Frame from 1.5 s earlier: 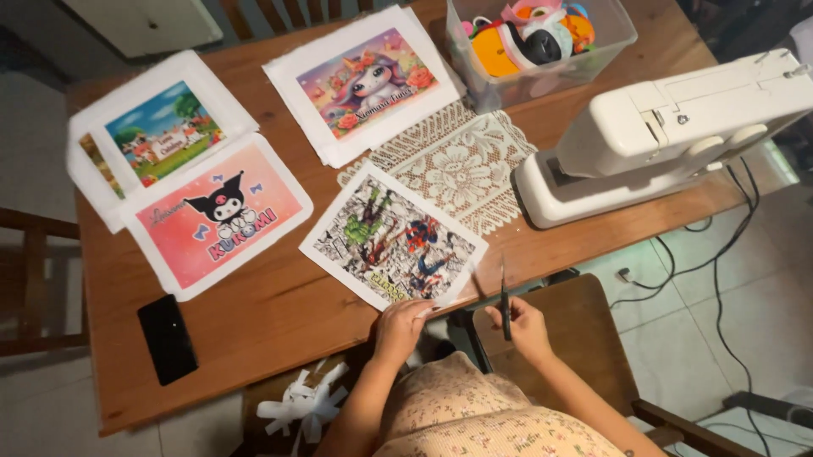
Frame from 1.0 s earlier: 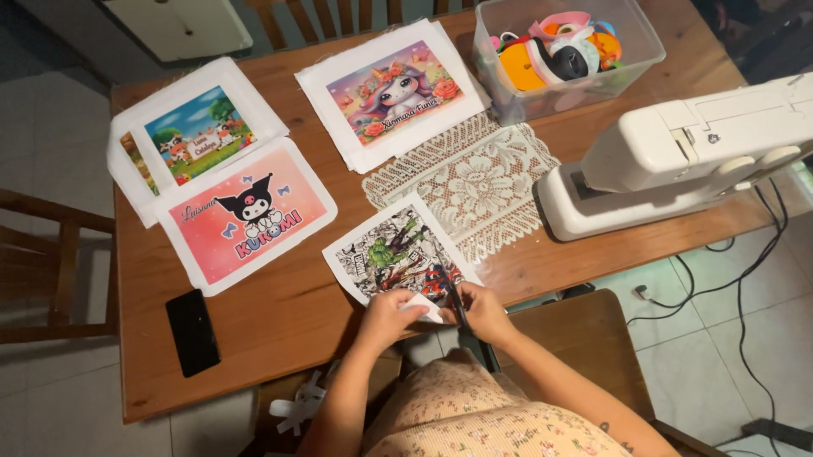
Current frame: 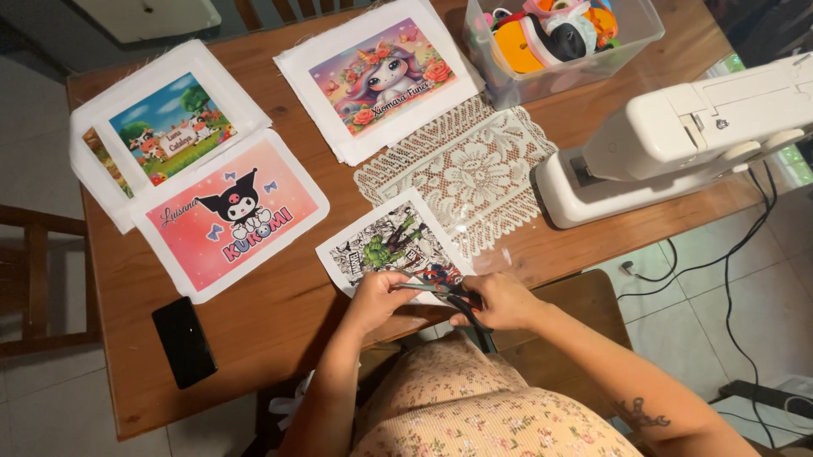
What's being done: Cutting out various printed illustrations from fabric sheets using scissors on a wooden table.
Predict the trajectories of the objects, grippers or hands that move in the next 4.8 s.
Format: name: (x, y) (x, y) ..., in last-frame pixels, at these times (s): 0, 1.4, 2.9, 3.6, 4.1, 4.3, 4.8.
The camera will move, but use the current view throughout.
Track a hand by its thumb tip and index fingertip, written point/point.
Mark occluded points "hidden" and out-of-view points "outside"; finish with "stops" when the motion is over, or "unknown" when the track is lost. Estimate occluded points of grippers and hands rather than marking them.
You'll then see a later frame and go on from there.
black-handled scissors: (448, 291) (452, 286) (541, 201) (443, 255) (434, 260) (434, 261) (448, 264)
Marvel superhero print fabric: (394, 253) (395, 250) (421, 266) (411, 288) (412, 299) stops
left hand: (418, 295)/(421, 290) (414, 284)/(414, 278) (347, 268)/(342, 259) (407, 258)/(412, 254) (421, 262)/(421, 265) (413, 269)/(413, 272) (406, 272)/(406, 267)
right hand: (455, 323)/(474, 304) (463, 308)/(490, 295) (510, 219)/(522, 223) (452, 293)/(470, 270) (442, 295)/(461, 274) (445, 292)/(468, 276) (458, 290)/(487, 277)

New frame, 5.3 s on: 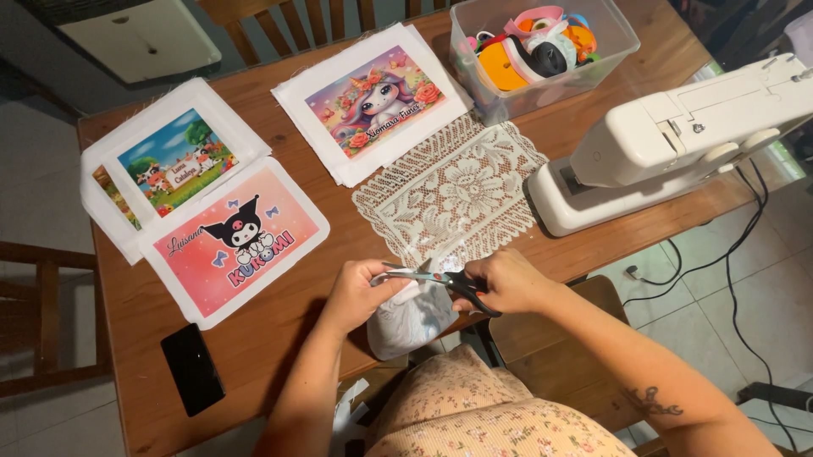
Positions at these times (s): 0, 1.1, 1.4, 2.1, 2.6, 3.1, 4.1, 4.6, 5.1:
black-handled scissors: (447, 278) (457, 272) (436, 272) (483, 256) (428, 281) (433, 287) (446, 288) (449, 281) (431, 244)
Marvel superhero print fabric: (412, 315) (417, 321) (427, 323) (393, 287) (397, 308) (394, 315) (402, 310) (403, 312) (397, 284)
left hand: (409, 279)/(409, 277) (419, 293)/(416, 289) (428, 300)/(416, 271) (363, 259)/(363, 256) (400, 293)/(402, 283) (398, 298)/(400, 289) (399, 296)/(397, 292) (401, 302)/(399, 296) (411, 295)/(395, 263)
right hand: (454, 306)/(483, 290) (449, 299)/(479, 295) (426, 297)/(440, 291) (464, 272)/(481, 274) (439, 318)/(462, 294) (446, 315)/(475, 299) (455, 315)/(487, 298) (458, 307)/(488, 291) (419, 287)/(425, 268)

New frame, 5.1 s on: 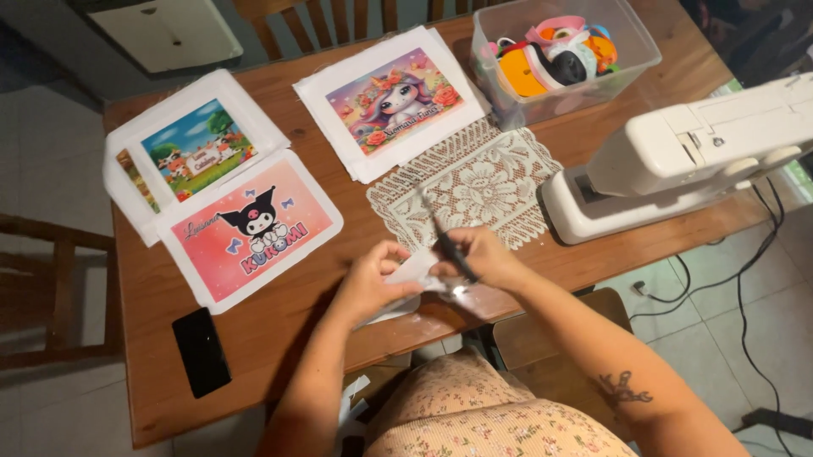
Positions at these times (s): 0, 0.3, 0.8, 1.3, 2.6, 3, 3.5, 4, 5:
black-handled scissors: (446, 241) (547, 162) (491, 245) (437, 276) (449, 286) (449, 291) (446, 291) (442, 296) (373, 173)
Marvel superhero print fabric: (409, 279) (432, 255) (402, 285) (387, 330) (382, 333) (382, 336) (386, 339) (387, 338) (292, 266)
left hand: (422, 291)/(408, 259) (366, 312)/(361, 308) (371, 261)/(371, 255) (407, 276)/(411, 271) (411, 295)/(407, 291) (418, 305)/(411, 298) (418, 307)/(410, 306) (423, 309)/(414, 304) (172, 231)/(176, 234)
right hand: (431, 282)/(438, 265) (507, 199)/(520, 187) (489, 268)/(496, 245) (446, 313)/(466, 291) (459, 314)/(491, 299) (461, 316)/(490, 300) (462, 314)/(483, 300) (457, 324)/(480, 306) (392, 187)/(392, 178)

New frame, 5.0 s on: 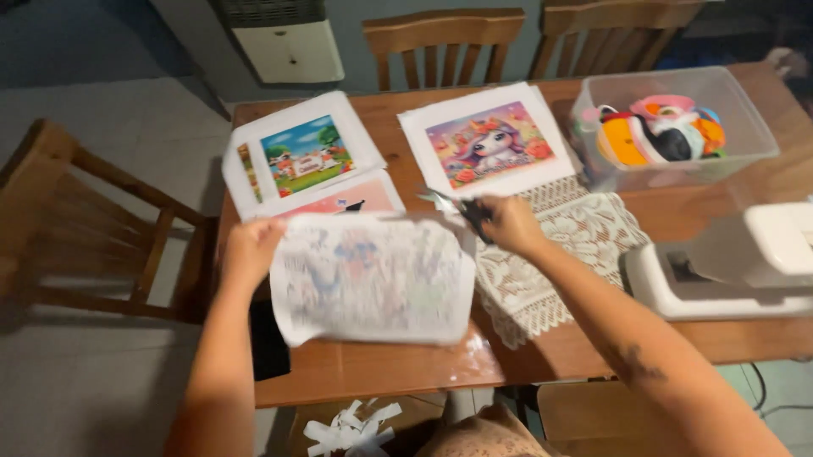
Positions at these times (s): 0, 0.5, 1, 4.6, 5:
black-handled scissors: (462, 208) (407, 202) (406, 250) (452, 190) (471, 189)
Marvel superhero print fabric: (372, 278) (313, 192) (335, 228) (346, 237) (346, 237)
left hand: (281, 224)/(282, 227) (245, 249)/(249, 239) (296, 296)/(299, 290) (387, 422)/(386, 414) (425, 307)/(429, 302)
right hand: (478, 224)/(480, 216) (420, 208)/(421, 198) (431, 253)/(429, 243) (456, 205)/(459, 204) (466, 203)/(469, 204)

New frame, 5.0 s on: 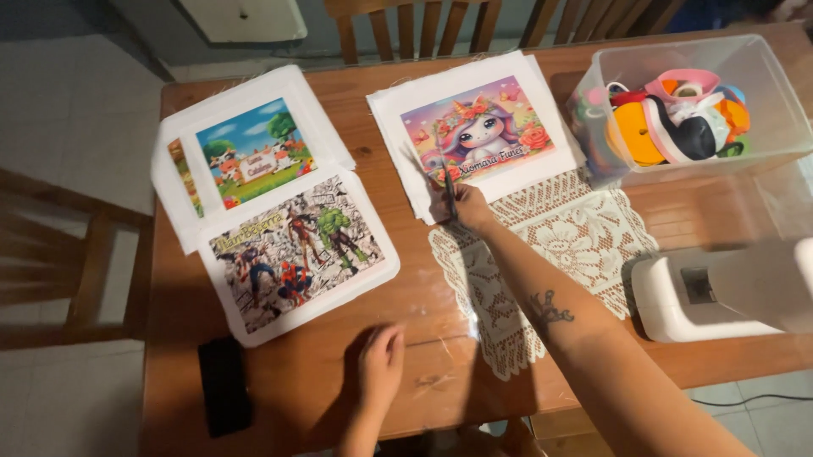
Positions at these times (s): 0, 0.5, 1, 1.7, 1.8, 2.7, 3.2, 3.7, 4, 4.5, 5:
black-handled scissors: (447, 188) (499, 259) (498, 341) (521, 382) (527, 382) (523, 371) (520, 357) (494, 292) (500, 328) (530, 327) (528, 329)
unicorn print fabric: (476, 132) (476, 132) (476, 132) (476, 132) (476, 132) (486, 149) (485, 168) (474, 253) (490, 289) (494, 301) (497, 305)
left hand: (397, 336)/(401, 329) (446, 215)/(450, 210) (473, 253)/(465, 227) (444, 231)/(441, 219) (442, 227)/(439, 219) (448, 232)/(449, 241) (447, 249)/(444, 260) (438, 360)/(438, 359) (438, 417)/(434, 395) (386, 374)/(372, 352) (356, 273)/(330, 250)
right hand: (443, 204)/(446, 206) (487, 283)/(500, 284) (523, 361)/(518, 354) (529, 403)/(554, 412) (533, 406)/(554, 413) (524, 391)/(544, 401) (524, 379)/(539, 386) (517, 320)/(520, 290) (527, 358)/(534, 326) (554, 354)/(561, 322) (552, 357)/(559, 326)

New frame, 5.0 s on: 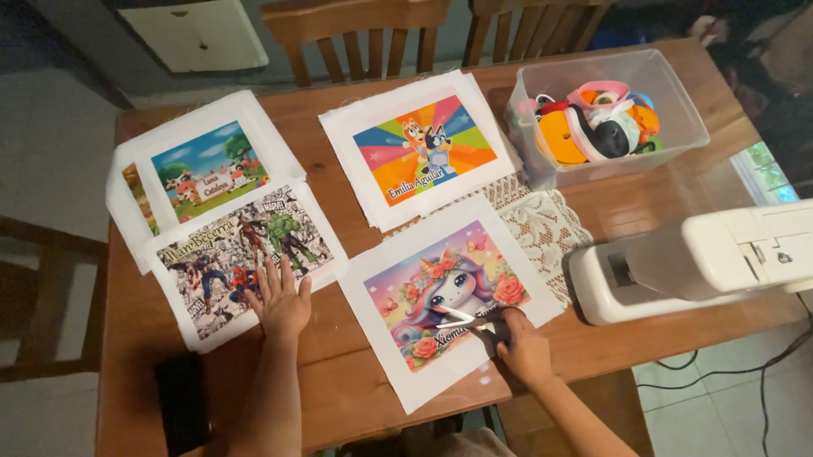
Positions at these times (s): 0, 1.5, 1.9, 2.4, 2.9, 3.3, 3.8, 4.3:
black-handled scissors: (478, 321) (472, 323) (505, 392) outside outside (457, 455) (454, 454) (451, 450)
left hand: (307, 276)/(282, 257) (400, 393)/(384, 377) (410, 369)/(406, 370) (420, 397)/(410, 397) (423, 410)/(422, 406) (423, 412)/(423, 410) stops
right hand: (501, 345)/(505, 315) (502, 346)/(503, 314) (499, 422)/(504, 414) outside outside outside outside outside

